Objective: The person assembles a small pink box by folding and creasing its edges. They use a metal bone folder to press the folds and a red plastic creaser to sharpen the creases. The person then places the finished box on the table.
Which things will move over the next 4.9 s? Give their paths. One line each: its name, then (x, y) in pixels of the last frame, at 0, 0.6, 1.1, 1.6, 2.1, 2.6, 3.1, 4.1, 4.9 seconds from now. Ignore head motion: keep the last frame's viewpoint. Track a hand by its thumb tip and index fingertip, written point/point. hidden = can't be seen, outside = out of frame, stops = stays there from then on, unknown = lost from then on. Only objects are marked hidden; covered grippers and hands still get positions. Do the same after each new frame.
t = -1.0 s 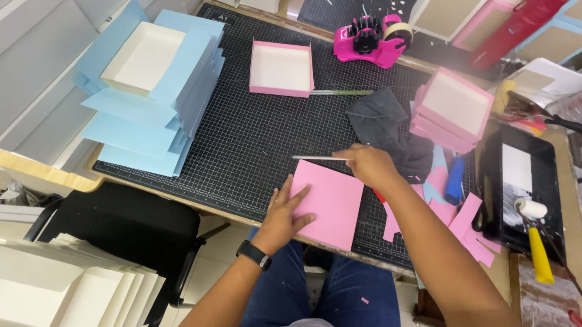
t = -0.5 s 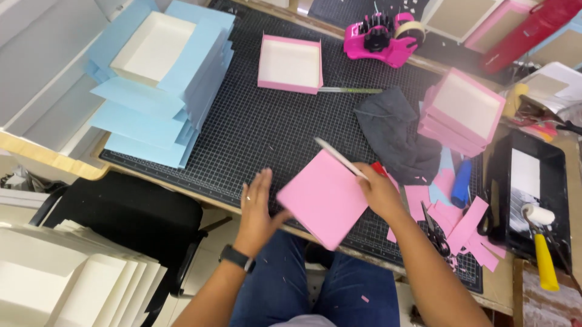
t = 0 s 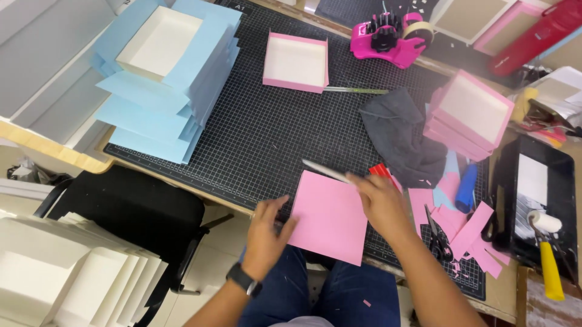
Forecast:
pink paper-covered box: (329, 217) (330, 210) (346, 211) (344, 212) (344, 210) (348, 213) (350, 208) (489, 100) (489, 100)
pink paper-covered box: (296, 62) (296, 62) (296, 62) (296, 62) (296, 62) (296, 62) (296, 62) (296, 66) (309, 186)
white bone folder: (335, 174) (323, 179) (345, 161) (358, 174) (357, 172) (371, 149) (424, 181) stops
red plastic creaser: (380, 173) (380, 173) (380, 173) (380, 173) (380, 173) (380, 173) (380, 173) (380, 173) (426, 174)
left hand: (295, 219)/(287, 196) (314, 232)/(306, 218) (333, 205)/(324, 185) (336, 200)/(336, 179) (337, 199)/(337, 179) (344, 198)/(343, 175) (338, 178)/(339, 163) (303, 111)/(306, 89) (369, 192)/(332, 181)
right hand: (361, 191)/(348, 175) (358, 185)/(339, 174) (397, 176)/(382, 177) (406, 185)/(384, 182) (399, 187)/(387, 188) (417, 156)/(406, 161) (423, 194)/(417, 178) (457, 133)/(457, 135) (379, 191)/(393, 179)

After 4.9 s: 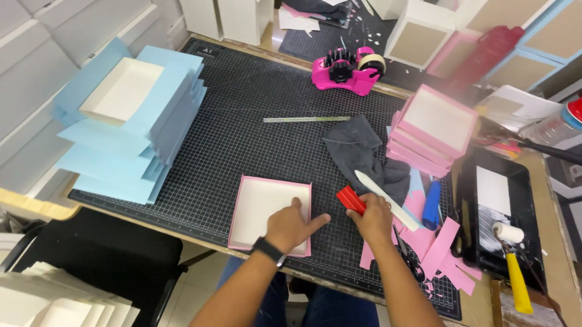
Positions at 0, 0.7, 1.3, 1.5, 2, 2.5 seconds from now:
pink paper-covered box: (271, 215) (270, 216) (269, 215) (286, 207) (293, 226) (287, 228)
red plastic creaser: (353, 202) (314, 185) (305, 265) (366, 241) (369, 245) (337, 222)
left hand: (330, 216)/(298, 207) (312, 224)/(305, 218) (314, 217)/(304, 211) (299, 251)/(298, 242) (343, 203)/(314, 202) (324, 233)/(320, 228)
right hand: (349, 213)/(361, 201) (319, 194)/(320, 179) (314, 271)/(304, 254) (366, 247)/(373, 229) (371, 247)/(372, 238) (333, 227)/(333, 214)

